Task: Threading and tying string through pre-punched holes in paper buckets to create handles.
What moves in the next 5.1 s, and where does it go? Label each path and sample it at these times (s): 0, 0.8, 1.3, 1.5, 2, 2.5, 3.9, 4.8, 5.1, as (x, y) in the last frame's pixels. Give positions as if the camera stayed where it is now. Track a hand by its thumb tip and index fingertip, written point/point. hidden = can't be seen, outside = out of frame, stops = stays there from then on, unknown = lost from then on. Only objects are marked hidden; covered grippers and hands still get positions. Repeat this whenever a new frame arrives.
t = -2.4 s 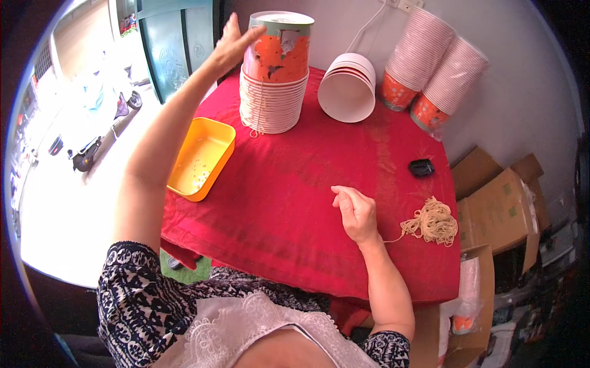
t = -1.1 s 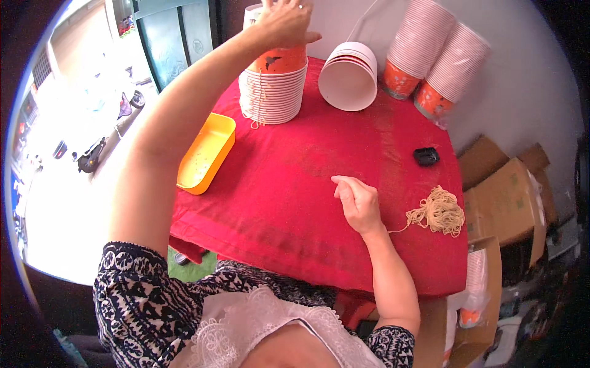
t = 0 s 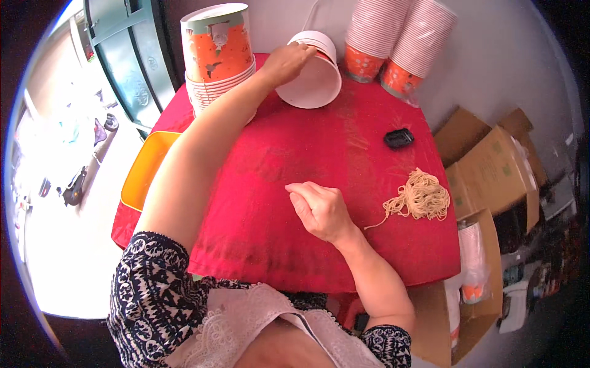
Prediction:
orange patterned paper bucket: (309, 80) (304, 99) (286, 152) (276, 184) (238, 158) (231, 157) stops
bundle of beige strings: (421, 196) (421, 196) (421, 196) (421, 196) (421, 196) (421, 196) (404, 189) (401, 175) (401, 174)
single beige string: (376, 224) (376, 224) (376, 224) (376, 224) (373, 225) (354, 220) (352, 220) (329, 209) (324, 218)
left hand: (299, 58)/(308, 53) (270, 72)/(282, 61) (254, 193)/(254, 128) (239, 238)/(240, 128) (236, 203)/(198, 140) (229, 208)/(194, 162) (313, 239)/(313, 252) (287, 234)/(285, 235) (280, 240)/(280, 239)
right hand: (293, 195)/(292, 188) (325, 167)/(319, 159) (330, 162)/(324, 150) (321, 166)/(309, 159) (379, 220)/(381, 215) (358, 221)/(361, 222) (411, 180)/(416, 176) (428, 149)/(421, 140) (434, 147)/(429, 136)

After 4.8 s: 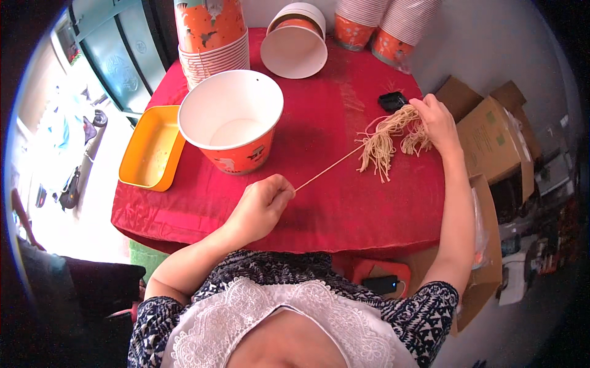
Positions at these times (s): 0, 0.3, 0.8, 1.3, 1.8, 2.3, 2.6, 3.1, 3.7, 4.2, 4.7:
orange patterned paper bucket: (232, 121) (232, 121) (232, 121) (232, 121) (232, 121) (232, 121) (232, 121) (242, 119) (254, 117) (256, 122) (257, 122)
single beige string: (329, 167) (325, 177) (348, 180) (347, 186) (335, 193) (324, 191) (336, 185) (291, 199) stops
left hand: (289, 193)/(287, 196) (283, 201)/(282, 201) (285, 214)/(285, 210) (263, 212)/(260, 215) (260, 206)/(251, 211) (253, 197)/(228, 210) (197, 162)/(194, 175) (200, 132)/(204, 123) (262, 149)/(263, 141) (264, 125)/(273, 127) (269, 137)/(281, 134)
right hand: (421, 109)/(414, 100) (427, 109)/(421, 98) (287, 206)/(288, 191) (285, 213)/(289, 210) (266, 209)/(265, 212) (251, 207)/(246, 208) (262, 187)/(261, 189) (281, 158)/(283, 162) (293, 151)/(300, 154) (290, 154)/(297, 157) (288, 149)/(293, 152)

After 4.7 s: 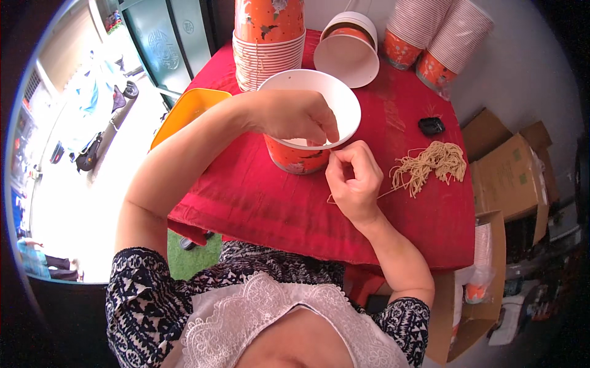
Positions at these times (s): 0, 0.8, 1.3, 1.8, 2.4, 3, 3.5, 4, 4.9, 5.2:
orange patterned paper bucket: (307, 123) (296, 125) (295, 108) (287, 122) (299, 117) (297, 118) (293, 117) stops
single beige string: (330, 201) (347, 207) (329, 199) (381, 195) (384, 196) (388, 192) (380, 184) (377, 179) (371, 182) (381, 180)
left hand: (320, 142)/(330, 140) (333, 167)/(321, 167) (306, 151)/(299, 145) (300, 161)/(299, 157) (308, 161)/(306, 159) (315, 162)/(311, 164) (314, 165)/(312, 161) (314, 165)/(310, 166) stops
right hand: (335, 156)/(341, 160) (343, 148)/(333, 179) (318, 146)/(314, 160) (320, 169)/(322, 176) (320, 163)/(321, 159) (323, 169)/(326, 166) (326, 165)/(322, 165) (325, 161)/(323, 147) (318, 170)/(317, 168) (326, 163)/(331, 166)

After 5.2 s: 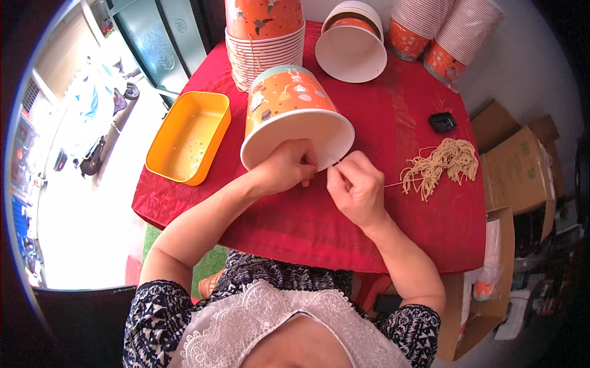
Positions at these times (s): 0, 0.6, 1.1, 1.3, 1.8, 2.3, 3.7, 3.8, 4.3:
right hand: (333, 169)/(337, 172) (321, 179)/(327, 164) (327, 173)/(330, 168) (325, 173)/(329, 167) (325, 171)/(330, 172) (328, 173)/(329, 167) (327, 168)/(330, 166) (326, 170)/(330, 169) (326, 182)/(331, 179)

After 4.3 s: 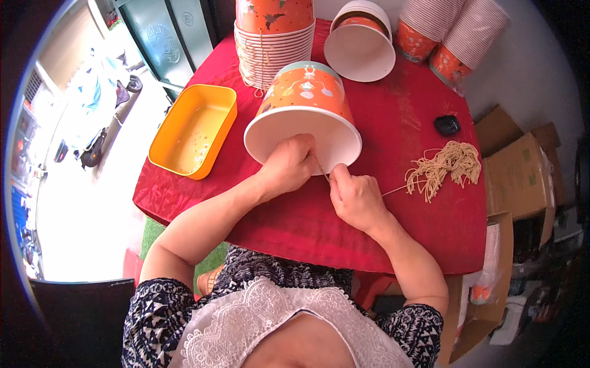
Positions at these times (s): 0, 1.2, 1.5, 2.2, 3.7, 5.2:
single beige string: (389, 192) (390, 192) (343, 176) (387, 194) stops
left hand: (315, 158)/(314, 156) (326, 168)/(317, 169) (326, 165)/(318, 172) (328, 160)/(320, 171) (331, 167)/(326, 167) (318, 171)/(315, 168)
right hand: (332, 180)/(337, 178) (335, 181)/(337, 182) (355, 172)/(362, 177) (331, 184)/(334, 179) (336, 173)/(340, 164) (330, 168)/(334, 165)

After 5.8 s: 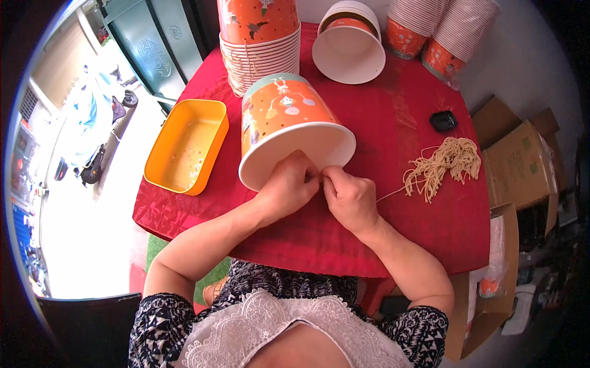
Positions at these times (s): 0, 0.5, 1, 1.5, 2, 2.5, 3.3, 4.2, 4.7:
orange patterned paper bucket: (292, 128) (293, 128) (299, 127) (294, 128) (291, 129) (288, 128) (309, 155) (300, 130) (275, 124)
single beige string: (384, 197) (385, 197) (387, 197) (390, 194) (392, 193) (394, 192) (420, 172) (342, 116) (300, 151)
left hand: (315, 183)/(311, 179) (313, 180)/(312, 174) (316, 184)/(313, 177) (312, 175)/(312, 175) (311, 173)/(307, 174) (309, 175)/(305, 178) (319, 258)/(325, 241) (263, 112)/(275, 72) (220, 99)/(244, 84)
right hand: (326, 176)/(329, 176) (327, 177)/(327, 175) (327, 175)/(326, 174) (330, 179)/(331, 175) (338, 189)/(332, 187) (331, 183)/(339, 188) (366, 154)/(371, 147) (356, 169)/(359, 153) (314, 261)/(308, 254)

